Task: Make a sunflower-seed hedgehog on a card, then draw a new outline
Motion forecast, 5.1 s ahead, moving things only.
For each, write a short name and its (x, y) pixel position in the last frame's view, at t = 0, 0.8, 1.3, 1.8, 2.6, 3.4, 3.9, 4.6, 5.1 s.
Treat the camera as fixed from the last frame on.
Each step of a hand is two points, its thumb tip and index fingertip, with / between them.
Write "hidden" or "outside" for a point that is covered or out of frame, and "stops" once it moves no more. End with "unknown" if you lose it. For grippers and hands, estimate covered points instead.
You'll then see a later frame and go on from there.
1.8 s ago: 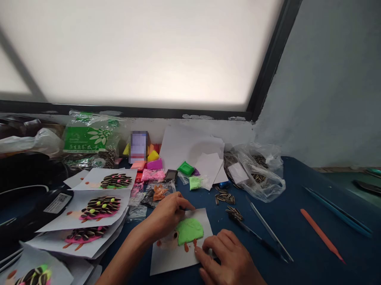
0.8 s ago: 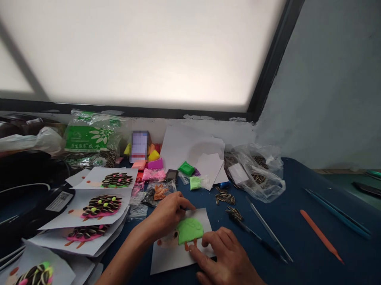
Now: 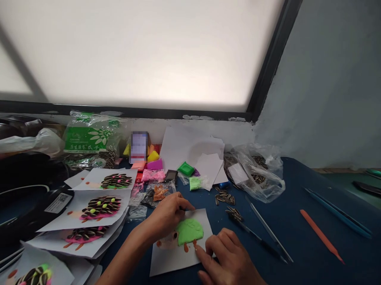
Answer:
left hand: (179, 212)/(194, 211) (180, 211)/(194, 210) (180, 211)/(194, 211) (179, 212)/(194, 210) (178, 212)/(194, 211) (179, 213)/(195, 212) (179, 212)/(195, 212) (178, 213)/(194, 211) (183, 202)/(189, 203)
right hand: (199, 266)/(195, 247) (200, 265)/(193, 245) (198, 262)/(193, 243) (207, 253)/(211, 265) (207, 256)/(206, 266) (205, 255)/(205, 266) (205, 256)/(203, 264) (208, 250)/(206, 265) unknown

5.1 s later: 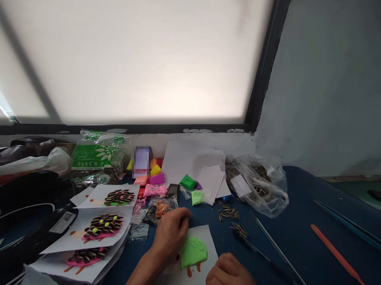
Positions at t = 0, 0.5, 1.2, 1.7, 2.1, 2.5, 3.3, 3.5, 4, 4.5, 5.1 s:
white card with green clay hedgehog: (185, 260) (185, 260) (185, 260) (182, 264) (185, 278) outside outside outside stops
striped sunflower seed: hidden hidden hidden hidden hidden hidden hidden hidden (190, 272) (183, 274) (180, 280)
left hand: (184, 218)/(191, 219) (183, 214)/(191, 215) (168, 208)/(178, 199) (187, 223)/(191, 225) (191, 233)/(196, 233) (197, 242)/(201, 244) (182, 251)/(188, 256) (182, 251)/(188, 255) (183, 256)/(188, 254) (186, 255)/(186, 254) (183, 256)/(187, 253)

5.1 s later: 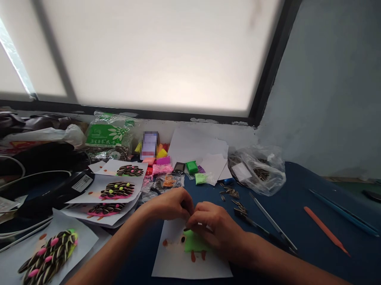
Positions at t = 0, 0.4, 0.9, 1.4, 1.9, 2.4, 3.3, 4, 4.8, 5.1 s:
striped sunflower seed: (188, 230) (186, 232) (186, 233) (187, 233) (196, 234) stops
striped sunflower seed: hidden hidden hidden hidden hidden hidden (207, 202) hidden hidden (200, 222)
right hand: (192, 226)/(186, 232) (193, 229)/(186, 235) (192, 228)/(186, 236) (191, 232)/(190, 239) (196, 221)/(189, 226) (225, 191)/(224, 196) (213, 199)/(207, 203) (212, 204)/(210, 209) (210, 201)/(206, 205) (204, 220)/(198, 224)

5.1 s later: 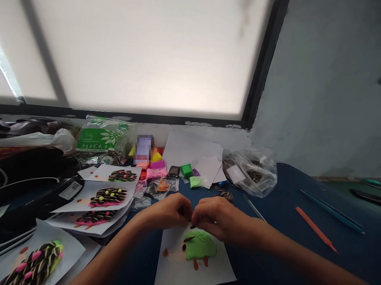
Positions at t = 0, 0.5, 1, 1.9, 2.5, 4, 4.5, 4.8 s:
white card with green clay hedgehog: (194, 254) (194, 254) (194, 254) (194, 254) (194, 254) (190, 242) stops
striped sunflower seed: (193, 226) (188, 234) (188, 235) (187, 227) stops
left hand: (186, 225)/(189, 226) (189, 227)/(190, 226) (186, 226)/(188, 226) (186, 225)/(188, 227) (186, 225)/(192, 225) (185, 217)/(188, 218) stops
right hand: (198, 224)/(192, 229) (196, 230)/(187, 237) (193, 231)/(186, 240) (199, 220)/(192, 227) (219, 194)/(216, 196) (196, 227)/(191, 234) (197, 229)/(192, 238) (196, 231)/(194, 238)

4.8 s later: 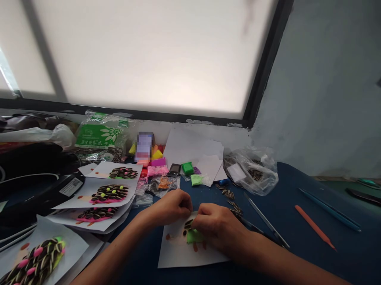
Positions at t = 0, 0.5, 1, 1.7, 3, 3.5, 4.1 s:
left hand: (186, 213)/(189, 215) (185, 214)/(189, 216) (187, 214)/(189, 216) (186, 214)/(190, 215) (183, 213)/(190, 216) (179, 214)/(190, 216) (178, 253)/(190, 218)
right hand: (198, 228)/(195, 235) (198, 235)/(195, 236) (197, 226)/(194, 227) (224, 191)/(220, 193) (199, 225)/(199, 232) stops

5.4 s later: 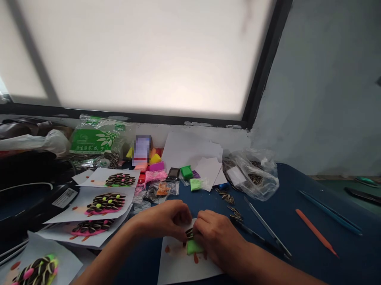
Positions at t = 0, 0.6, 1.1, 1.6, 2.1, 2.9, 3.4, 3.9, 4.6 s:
white card with green clay hedgehog: (193, 250) (193, 250) (193, 250) (193, 250) (193, 250) (193, 250) (191, 242) stops
striped sunflower seed: (190, 235) (190, 235) (190, 235) (190, 235) (190, 235) (190, 235) (188, 228) stops
striped sunflower seed: (189, 231) (189, 231) (189, 231) (189, 231) (189, 231) (189, 231) (187, 224) stops
striped sunflower seed: (191, 238) (191, 238) (191, 238) (191, 238) (191, 238) (191, 238) (190, 230) stops
striped sunflower seed: hidden hidden hidden hidden hidden hidden (216, 191) (193, 221) (195, 229)
left hand: (185, 240)/(189, 226) (185, 239)/(187, 226) (185, 239)/(187, 226) (190, 217)/(189, 221) (185, 220)/(188, 223) (186, 221)/(188, 224) (183, 215)/(186, 219) stops
right hand: (201, 234)/(199, 241) (198, 236)/(198, 239) (194, 233)/(197, 239) (223, 193)/(219, 196) (223, 195)/(221, 197) (221, 193)/(220, 194) (219, 192)/(216, 194) (201, 222)/(196, 229) (193, 229)/(192, 237)

